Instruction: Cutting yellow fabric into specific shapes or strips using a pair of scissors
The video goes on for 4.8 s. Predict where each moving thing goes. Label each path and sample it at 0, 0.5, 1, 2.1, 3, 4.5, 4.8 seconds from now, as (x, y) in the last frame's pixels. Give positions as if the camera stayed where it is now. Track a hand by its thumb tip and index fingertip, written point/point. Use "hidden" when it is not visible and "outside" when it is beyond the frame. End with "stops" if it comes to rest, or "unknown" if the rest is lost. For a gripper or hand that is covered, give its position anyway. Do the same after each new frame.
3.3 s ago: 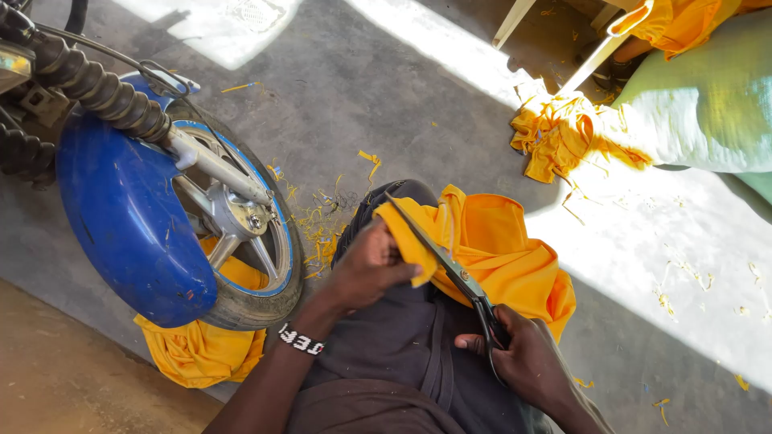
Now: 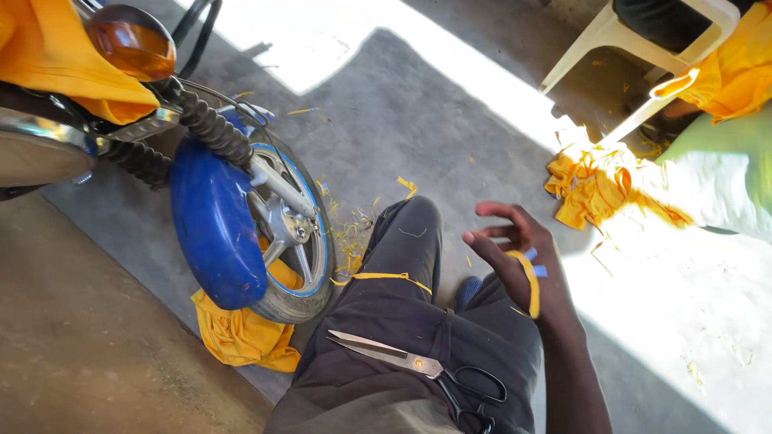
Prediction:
yellow fabric garment: (244, 334) (244, 334) (203, 324) (147, 334) (224, 375) (91, 376) outside
thin yellow fabric offcut: (530, 280) (334, 238) hidden hidden hidden hidden hidden
right hand: (461, 231)/(477, 205) (353, 239)/(359, 222) (359, 244)/(364, 231) (187, 383)/(186, 318) (214, 334)/(210, 353) (227, 336)/(223, 345) (194, 339)/(200, 340)

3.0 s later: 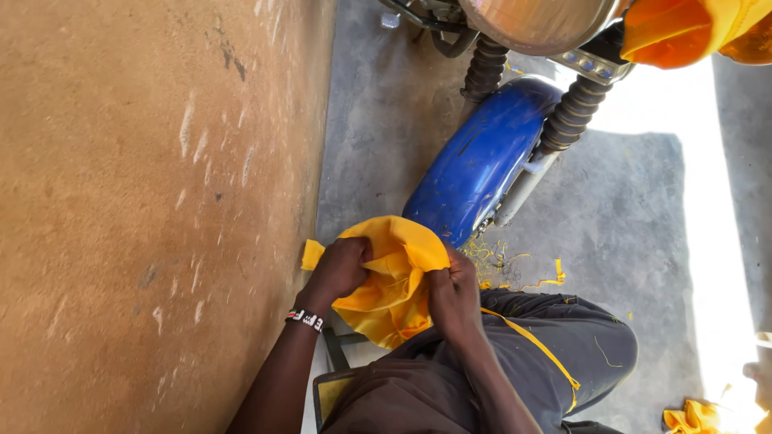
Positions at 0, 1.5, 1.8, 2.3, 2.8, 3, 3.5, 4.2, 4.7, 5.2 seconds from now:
yellow fabric garment: (388, 277) (355, 191) (357, 129) (664, 147) outside outside outside outside outside outside
left hand: (365, 270)/(365, 264) (323, 94)/(347, 56) outside outside outside outside outside (736, 372)/(757, 395) outside (568, 359)/(587, 358)
right hand: (431, 251)/(408, 257) (420, 255)/(402, 254) (394, 227)/(386, 228) (459, 217)/(500, 158) outside outside outside outside outside outside

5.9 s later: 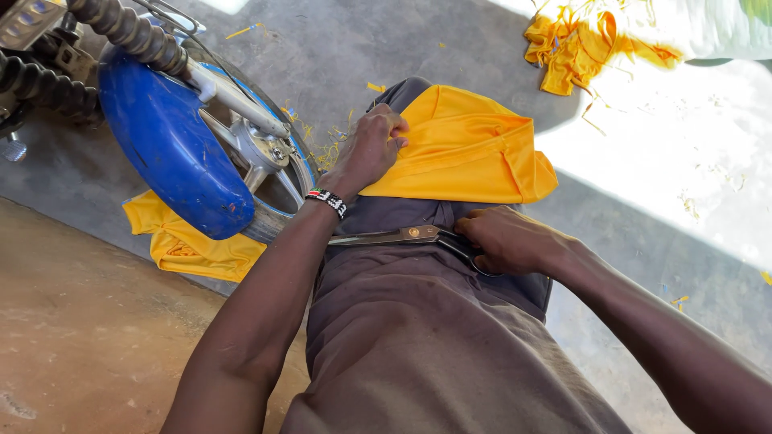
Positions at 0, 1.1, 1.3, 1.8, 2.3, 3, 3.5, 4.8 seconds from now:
large black-handled scissors: (420, 234) (510, 147) (495, 149) (491, 153) (489, 151) (505, 138) (495, 138) (506, 71)
yellow fabric garment: (464, 151) (447, 154) (447, 154) (447, 154) (447, 154) (454, 151) (453, 150) (478, 149)
left hand: (403, 137)/(406, 136) (303, 90)/(282, 75) (321, 89)/(301, 70) (347, 90)/(330, 72) (354, 91)/(339, 71) (365, 128)/(375, 119) (375, 128)/(378, 135) (387, 133)/(387, 118)
right hand: (476, 263)/(471, 246) (522, 193)/(551, 178) (507, 189)/(533, 174) (500, 188)/(525, 173) (501, 187)/(524, 172) (528, 173)/(571, 149) (526, 167)/(564, 143) (518, 122)/(536, 112)

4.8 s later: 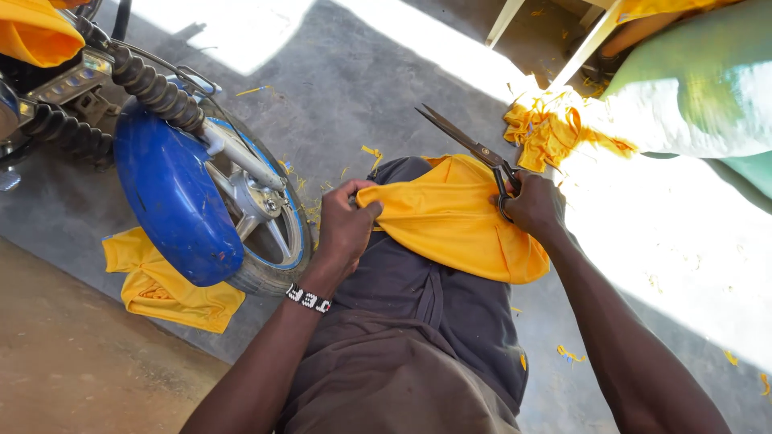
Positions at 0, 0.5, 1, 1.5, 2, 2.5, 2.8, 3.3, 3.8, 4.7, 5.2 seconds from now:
large black-handled scissors: (485, 154) (708, 138) (491, 232) (488, 235) (490, 245) (479, 253) (480, 251) (480, 253) (484, 253) (481, 253) (469, 247)
yellow fabric garment: (458, 219) (502, 180) (423, 209) stops
left hand: (378, 202)/(378, 189) (360, 158)/(374, 144) (359, 218)/(360, 207) (397, 244)/(398, 233) (387, 222)/(388, 226) (388, 227)/(393, 228) (379, 219)/(385, 222) (374, 216)/(378, 218) (391, 230)/(382, 225) (376, 217)/(379, 222) (376, 210)/(375, 217)
right hand: (494, 200)/(510, 192) (658, 215)/(683, 210) (488, 278)/(502, 272) (490, 278)/(511, 280) (499, 294)/(541, 285) (499, 299)/(537, 284) (497, 298)/(530, 286) (495, 302)/(529, 290) (495, 302)/(533, 290) (494, 302)/(531, 291) (489, 291)/(514, 285)

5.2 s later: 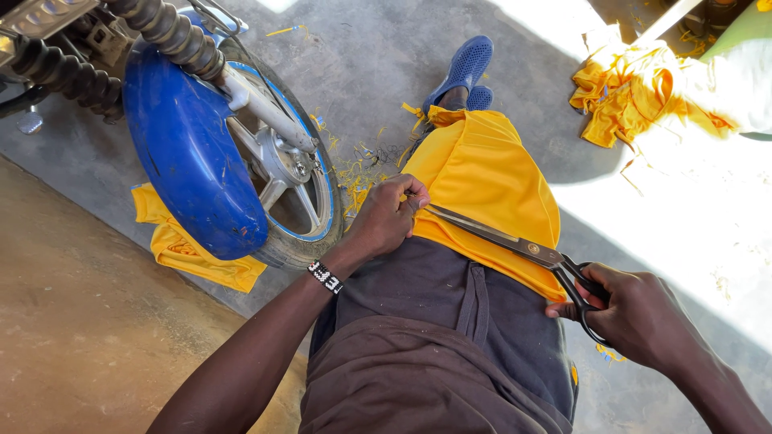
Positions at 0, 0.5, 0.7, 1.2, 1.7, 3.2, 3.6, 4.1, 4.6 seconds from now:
large black-handled scissors: (538, 252) (539, 240) (544, 244) (536, 227) (549, 224) (536, 226) (435, 134) (485, 132) (500, 167)
yellow fabric garment: (485, 195) (492, 195) (490, 195) (486, 195) (479, 194) (469, 196) (477, 184) (461, 180) (469, 192)
left hand: (425, 195)/(423, 204) (428, 189)/(428, 193) (417, 188)/(418, 191) (408, 189)/(412, 192) (395, 192)/(405, 198) (339, 181)/(343, 187) (385, 196)/(386, 183) (445, 214)/(445, 183) (422, 189)/(430, 187)
right hand: (558, 310)/(595, 310) (569, 294)/(602, 289) (556, 305)/(613, 297) (560, 288)/(615, 275) (574, 290)/(640, 274) (556, 283)/(607, 281) (419, 194)/(440, 188) (450, 193)/(476, 190) (491, 234)/(519, 230)

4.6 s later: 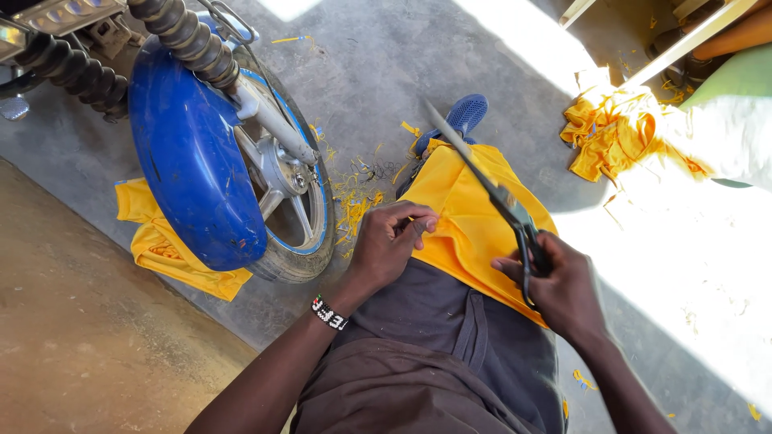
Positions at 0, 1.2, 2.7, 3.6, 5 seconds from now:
large black-handled scissors: (507, 203) (505, 253) (458, 191) outside (587, 336)
yellow fabric garment: (473, 223) (485, 217) (471, 219) (582, 225) (478, 218)
left hand: (429, 218)/(437, 216) (417, 218)/(422, 223) (375, 218)/(344, 215) (445, 140)/(457, 122) (513, 284)/(492, 242)
right hand: (493, 267)/(521, 265) (523, 299)/(557, 297) (448, 255)/(486, 243) (725, 311)/(754, 311) (575, 410)/(622, 409)

